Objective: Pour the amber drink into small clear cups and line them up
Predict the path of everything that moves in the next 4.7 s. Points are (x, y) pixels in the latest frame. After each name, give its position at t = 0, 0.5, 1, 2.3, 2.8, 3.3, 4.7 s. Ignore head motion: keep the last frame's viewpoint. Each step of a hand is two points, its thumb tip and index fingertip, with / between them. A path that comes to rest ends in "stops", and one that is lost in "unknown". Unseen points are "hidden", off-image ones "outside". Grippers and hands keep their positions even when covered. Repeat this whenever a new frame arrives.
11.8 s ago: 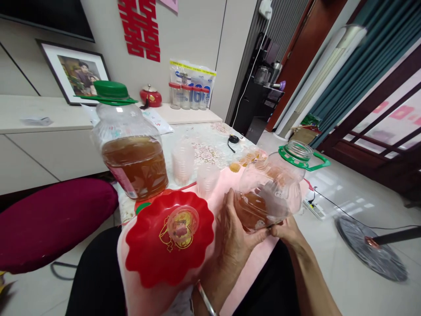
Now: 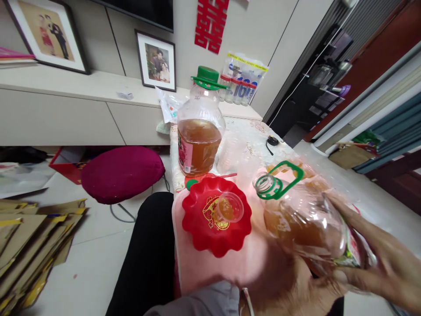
open clear plastic jug with green handle: (309, 224) (349, 222) (335, 226) (319, 231) (309, 229) (299, 228) (271, 205)
small clear plastic cup: (228, 209) (228, 209) (228, 209) (224, 211) (241, 196) (291, 173) (297, 175)
right hand: (329, 258)/(329, 200) (335, 262)/(365, 209) (336, 261)/(324, 217) (314, 261)/(297, 231) unknown

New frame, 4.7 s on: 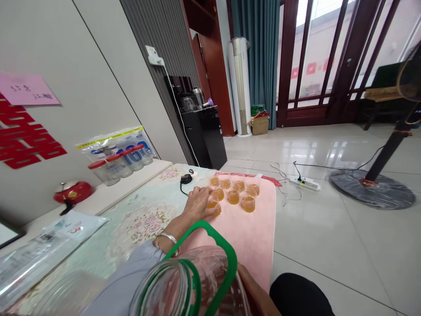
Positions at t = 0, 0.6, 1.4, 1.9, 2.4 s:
open clear plastic jug with green handle: (197, 288) (201, 286) (227, 273) (243, 265) (237, 274)

